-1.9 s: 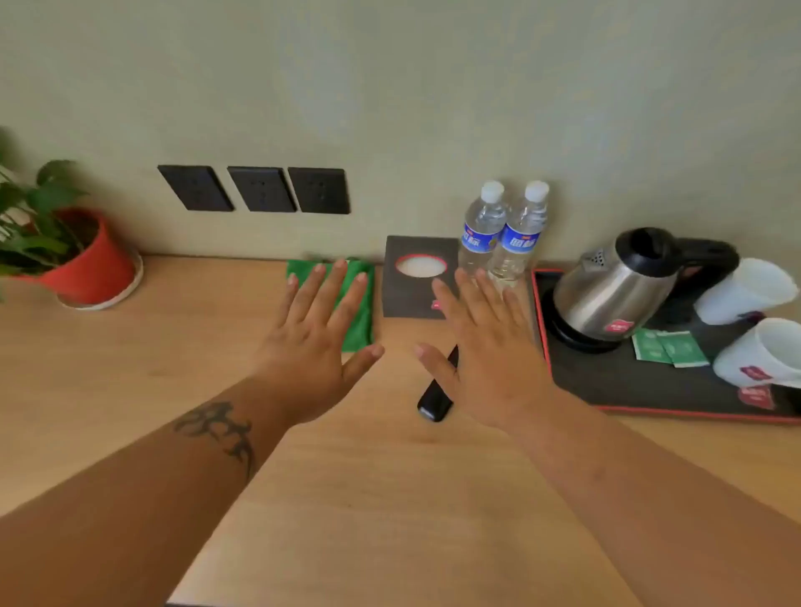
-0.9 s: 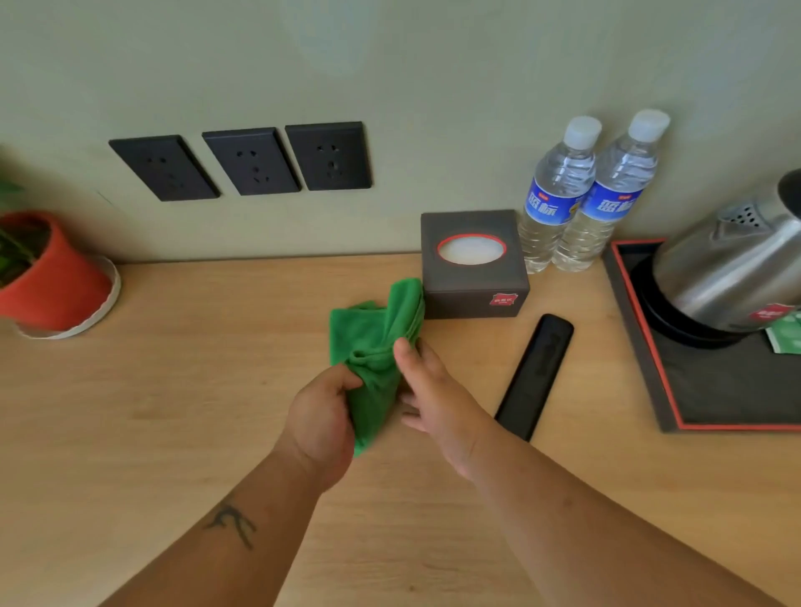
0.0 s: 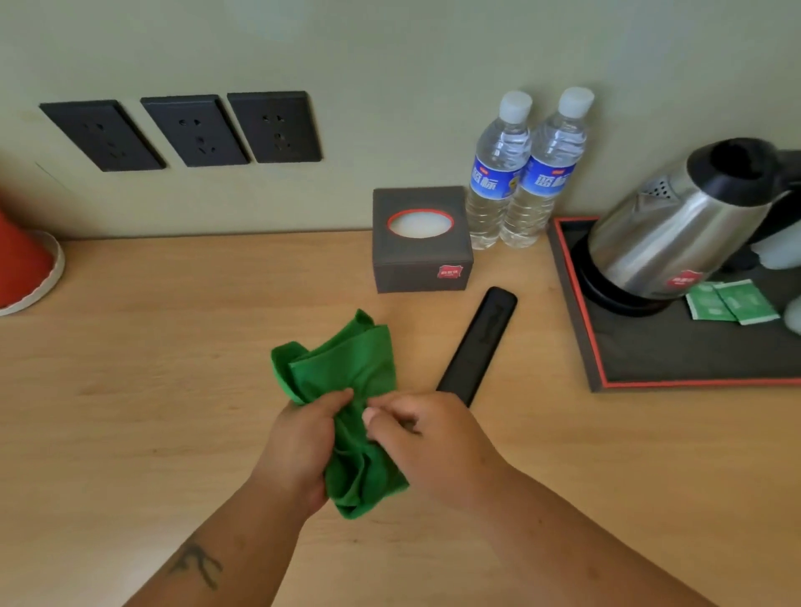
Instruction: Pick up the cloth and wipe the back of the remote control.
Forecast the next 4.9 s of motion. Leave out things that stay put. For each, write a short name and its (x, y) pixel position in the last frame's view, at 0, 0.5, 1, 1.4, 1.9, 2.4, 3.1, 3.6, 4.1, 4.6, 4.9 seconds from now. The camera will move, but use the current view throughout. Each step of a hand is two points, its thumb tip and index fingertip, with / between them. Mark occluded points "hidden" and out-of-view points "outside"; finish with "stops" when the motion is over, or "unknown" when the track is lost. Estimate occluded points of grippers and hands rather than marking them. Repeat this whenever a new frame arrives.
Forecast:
green cloth: (353, 403) (473, 372) (591, 356) (515, 334) (482, 358) (494, 346) (492, 361) (503, 336) (485, 392) (490, 386) (512, 406)
left hand: (354, 392)/(370, 388) (399, 330)/(459, 340) (483, 410)/(453, 377) (466, 413)/(446, 372) (459, 413)/(442, 385) (459, 416)/(440, 376) (458, 418)/(438, 388) (461, 418)/(439, 378) (457, 418)/(435, 394) (459, 415)/(436, 393) (461, 412)/(447, 391)
right hand: (365, 410)/(375, 437) (471, 401)/(482, 337) (596, 359)/(609, 286) (503, 323)/(520, 277) (463, 375)/(464, 336) (487, 356)/(491, 333) (456, 372)/(456, 344) (481, 334)/(482, 296) (468, 403)/(448, 360) (470, 399)/(468, 344) (488, 372)/(491, 345)

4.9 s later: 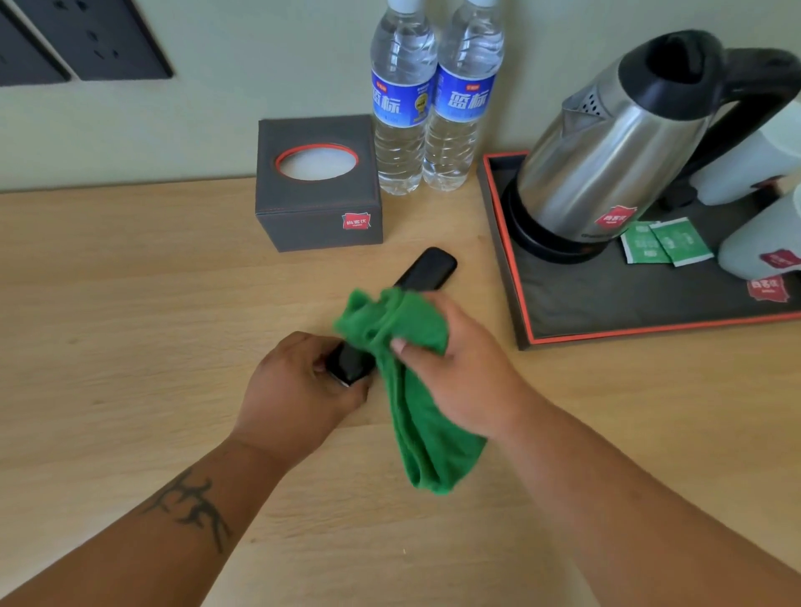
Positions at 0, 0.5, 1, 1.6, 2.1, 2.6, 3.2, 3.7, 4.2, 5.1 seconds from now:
green cloth: (418, 375) (475, 304) (430, 305) (404, 327) (370, 370) (440, 318) (436, 323) (402, 361) (404, 354) (427, 325)
black remote control: (393, 314) (373, 307) (379, 315) (378, 322) (382, 316) (378, 321) (380, 321) (387, 324) (391, 325) (384, 327)
left hand: (369, 385)/(352, 362) (351, 359)/(336, 331) (356, 381)/(342, 337) (349, 394)/(334, 352) (344, 389)/(325, 370) (350, 383)/(335, 339) (354, 383)/(344, 343) (354, 393)/(338, 368) (348, 393)/(320, 366) (349, 392)/(326, 355)
right hand: (391, 338)/(396, 306) (477, 266)/(476, 254) (412, 276)/(415, 249) (386, 325)/(382, 295) (338, 376)/(329, 340) (434, 268)/(441, 260) (419, 278)/(428, 262) (377, 357)/(357, 311) (383, 353)/(370, 304) (410, 293)/(407, 265)

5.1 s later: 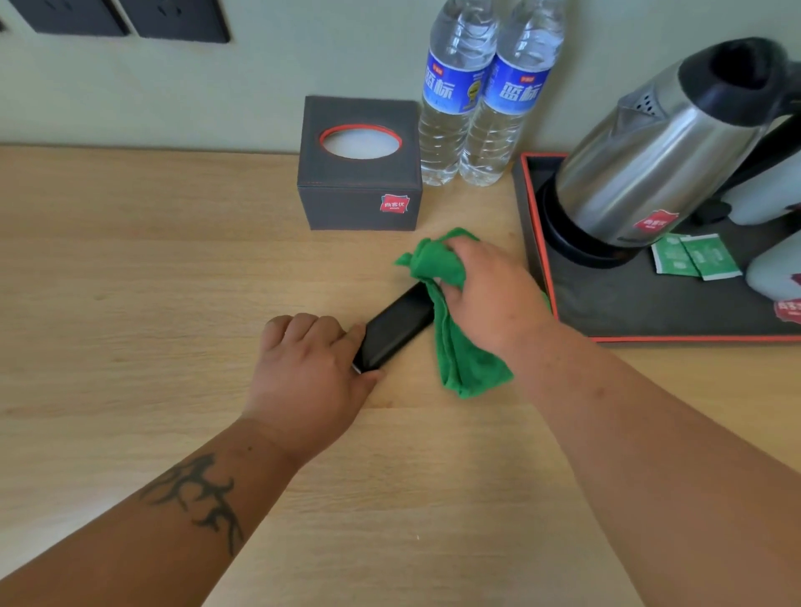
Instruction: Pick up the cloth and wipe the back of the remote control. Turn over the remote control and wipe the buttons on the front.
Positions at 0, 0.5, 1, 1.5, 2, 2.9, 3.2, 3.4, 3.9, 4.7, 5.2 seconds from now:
green cloth: (456, 313) (462, 305) (460, 297) (410, 332) (444, 316) (447, 307) (417, 371) (402, 362) (444, 308) (400, 320) (438, 304)
left hand: (374, 372)/(351, 334) (353, 341)/(354, 324) (385, 395)/(335, 333) (368, 384)/(341, 358) (369, 381)/(345, 346) (367, 381)/(342, 342) (370, 383)/(341, 340) (369, 381)/(341, 339) (365, 377)/(344, 331) (375, 361)/(360, 333) (380, 360)/(370, 322)
right hand: (442, 280)/(441, 251) (459, 259)/(467, 224) (459, 258)/(463, 225) (388, 346)/(363, 300) (443, 297)/(412, 262) (438, 266)/(433, 222) (397, 303)/(420, 232) (379, 378)/(370, 302) (455, 304)/(424, 249) (418, 314)/(368, 278) (467, 315)/(413, 263)

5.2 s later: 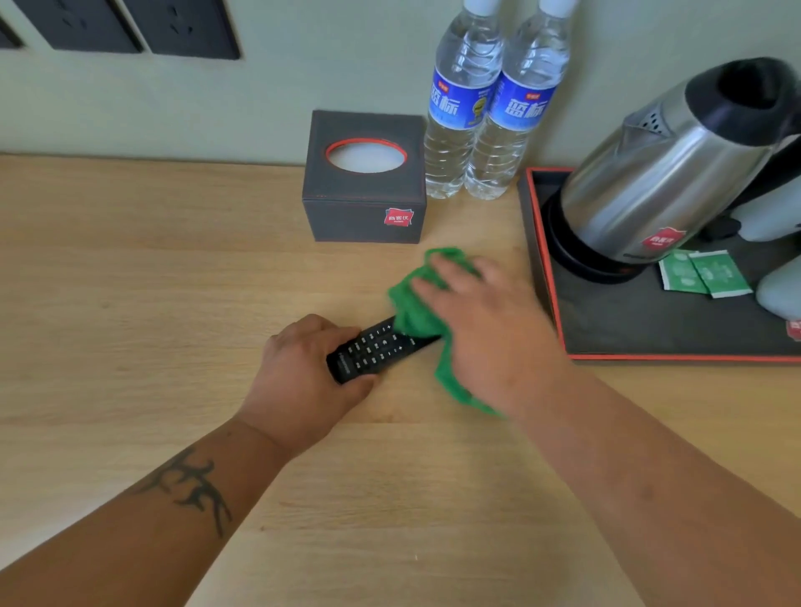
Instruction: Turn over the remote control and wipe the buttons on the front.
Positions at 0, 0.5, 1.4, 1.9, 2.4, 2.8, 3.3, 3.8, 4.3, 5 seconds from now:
green cloth: (441, 319) (463, 338) (493, 394) (485, 364) (490, 350) (470, 385) (476, 400) (483, 393) (479, 404) (467, 410)
black remote control: (407, 332) (408, 333) (393, 345) (366, 367) (357, 374) stops
left hand: (381, 374)/(372, 335) (378, 377)/(372, 333) (329, 344)/(312, 273) (388, 383)/(377, 345) (384, 380)/(380, 339) (386, 378)/(378, 338) (385, 379)/(374, 332) (385, 379)/(376, 335) (385, 382)/(380, 345) (387, 382)/(378, 353)
right hand: (469, 331)/(416, 277) (482, 362)/(440, 300) (482, 352)/(449, 311) (476, 339)/(428, 302) (480, 321)/(451, 296) (459, 366)/(426, 341) (460, 379)/(422, 334) (459, 361)/(432, 333) (436, 369)/(412, 353) (418, 372)/(401, 353)

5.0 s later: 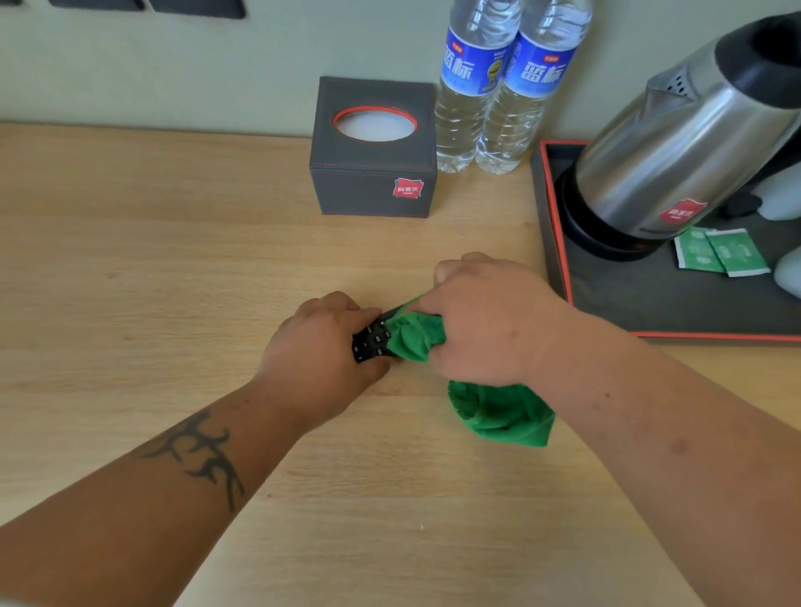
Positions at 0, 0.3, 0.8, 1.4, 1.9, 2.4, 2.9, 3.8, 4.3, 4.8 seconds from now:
green cloth: (476, 383) (476, 393) (481, 392) (511, 426) (518, 392) (517, 380) (470, 432) (446, 411) (484, 388) (490, 389)
black remote control: (363, 345) (362, 345) (363, 345) (367, 346) (400, 342) (396, 329) stops
left hand: (394, 355)/(386, 327) (394, 353)/(389, 324) (393, 353)/(388, 319) (397, 355)/(385, 310) (322, 344)/(367, 260) (360, 354)/(373, 297) (369, 360)/(378, 304) stops
right hand: (426, 344)/(409, 326) (431, 358)/(410, 338) (441, 359)/(426, 345) (461, 382)/(464, 365) (480, 345)/(483, 327) (480, 331)/(478, 312) (418, 379)/(436, 354) (390, 365)/(384, 325) (436, 340)/(432, 312) (448, 341)/(447, 317)

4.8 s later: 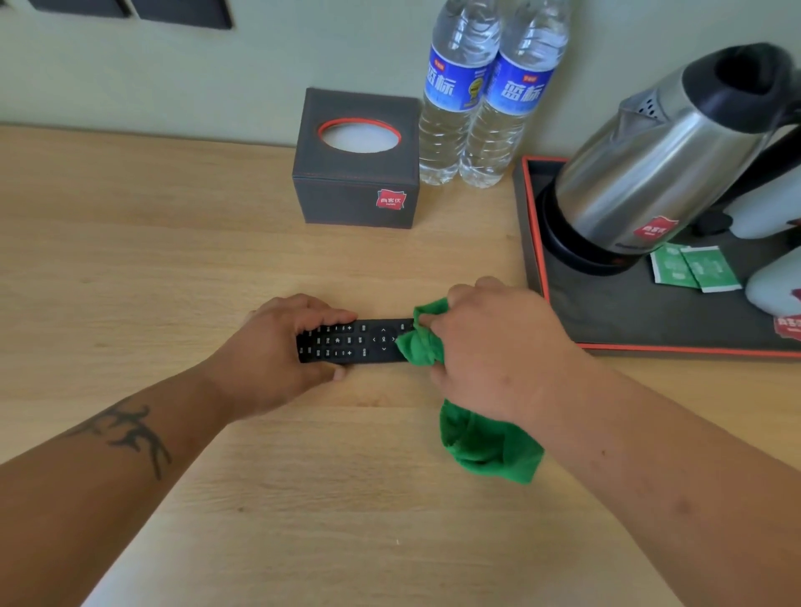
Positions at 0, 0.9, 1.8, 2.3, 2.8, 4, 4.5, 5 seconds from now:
green cloth: (468, 400) (523, 412) (519, 428) (446, 403) (437, 357) (474, 377) (449, 383) (451, 324)
black remote control: (370, 340) (372, 340) (372, 340) (374, 340) (397, 308) (378, 316) (374, 316) (368, 316)
left hand: (346, 371)/(358, 312) (345, 370)/(358, 311) (345, 370)/(359, 314) (347, 368)/(358, 312) (376, 338)/(395, 314) (352, 374)/(352, 301) (336, 373)/(315, 285) (336, 377)/(298, 280)
right hand: (427, 352)/(427, 327) (475, 364)/(495, 358) (481, 391)/(498, 384) (472, 346)/(491, 382) (466, 311)/(464, 306) (496, 329)/(476, 285) (432, 364)/(425, 323) (455, 313)/(436, 269)

